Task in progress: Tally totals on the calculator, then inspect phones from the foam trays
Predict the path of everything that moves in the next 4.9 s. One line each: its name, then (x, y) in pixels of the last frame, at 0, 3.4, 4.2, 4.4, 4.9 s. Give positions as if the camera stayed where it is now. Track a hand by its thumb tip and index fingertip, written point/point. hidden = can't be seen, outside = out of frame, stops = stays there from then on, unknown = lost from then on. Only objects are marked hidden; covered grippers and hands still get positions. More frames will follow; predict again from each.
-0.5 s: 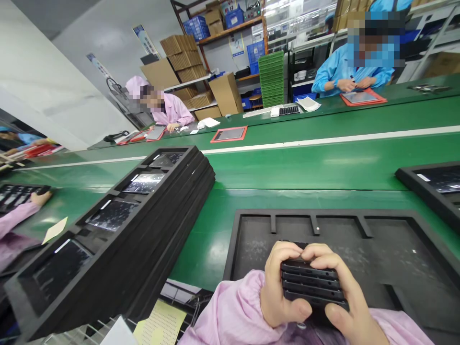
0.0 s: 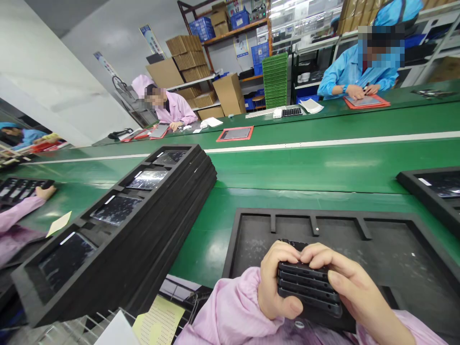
stack of dark smartphones: (309, 287) (306, 251) (305, 239) stops
left hand: (303, 322)/(300, 264) (291, 254)/(299, 237) (300, 264)/(295, 238) (294, 256)/(292, 239) (299, 265)/(283, 214)
right hand: (329, 272)/(312, 273) (328, 193)/(323, 218) (325, 222)/(303, 223) (321, 219)/(301, 218) (337, 233)/(303, 220)

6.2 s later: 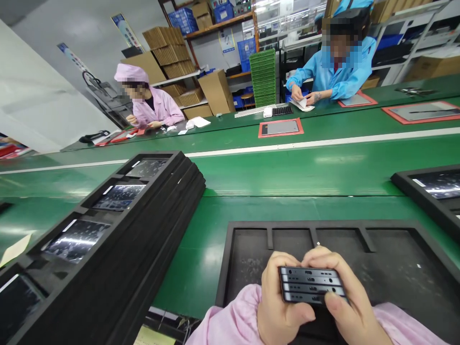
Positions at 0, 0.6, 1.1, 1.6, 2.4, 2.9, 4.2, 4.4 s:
stack of dark smartphones: (311, 286) (326, 334) outside (314, 281) (310, 262) (312, 273) (323, 320) (319, 308)
left hand: (310, 326)/(298, 272) outside/(306, 308) outside (317, 312)/(303, 269) (310, 290)/(298, 256) (309, 302)/(299, 269) outside/(308, 304) outside/(296, 283)
right hand: (329, 294)/(311, 270) outside/(327, 319) outside (335, 283)/(315, 267) (330, 265)/(311, 252) (333, 280)/(316, 260) (334, 232)/(328, 229) (305, 245)/(308, 249)

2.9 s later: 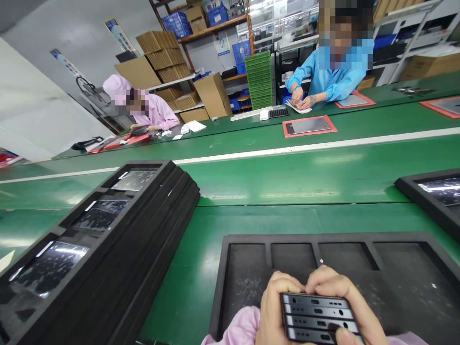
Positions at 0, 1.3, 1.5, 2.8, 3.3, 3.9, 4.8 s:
stack of dark smartphones: (318, 318) outside outside outside outside outside outside
left hand: outside/(302, 305) outside outside/(300, 329) outside outside outside outside
right hand: (347, 337)/(322, 301) (341, 256)/(333, 253) (309, 281)/(312, 281) unknown

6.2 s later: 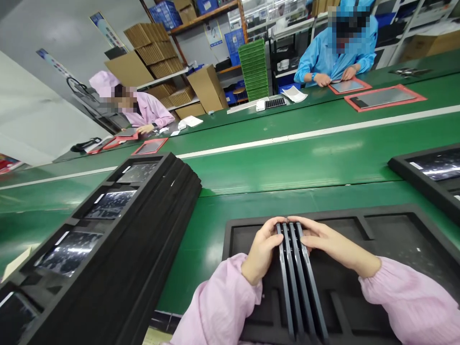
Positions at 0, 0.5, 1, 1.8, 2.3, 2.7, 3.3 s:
stack of dark smartphones: (299, 278) (297, 266) (299, 269) (298, 273) (298, 274) (298, 274) (301, 277)
left hand: (287, 234)/(286, 221) (286, 235)/(288, 218) (289, 245)/(289, 218) (287, 240)/(286, 222) (289, 244)/(286, 223) (289, 246)/(287, 222) (298, 258)/(289, 219)
right hand: (298, 240)/(283, 220) (297, 237)/(284, 221) (299, 244)/(285, 219) (292, 237)/(286, 224) (294, 243)/(286, 224) (295, 246)/(286, 224) (295, 253)/(286, 221)

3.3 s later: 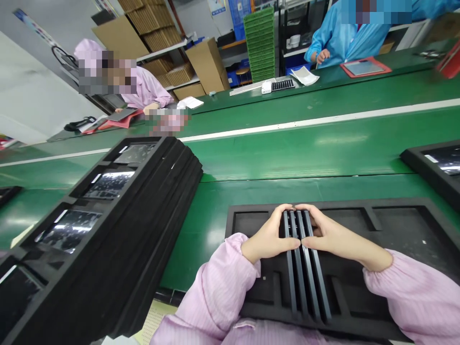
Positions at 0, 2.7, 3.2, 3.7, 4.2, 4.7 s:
stack of dark smartphones: (305, 264) (310, 256) (312, 254) (312, 257) (324, 252) (333, 270)
left hand: (303, 245)/(294, 207) (299, 224)/(302, 229) (301, 229)/(302, 230) (301, 226)/(301, 225) (299, 225)/(300, 220) (324, 248)/(312, 230)
right hand: (300, 240)/(291, 209) (327, 257)/(314, 267) (322, 245)/(312, 242) (310, 211)/(315, 222) (323, 231)/(321, 220) (337, 237)/(325, 222)

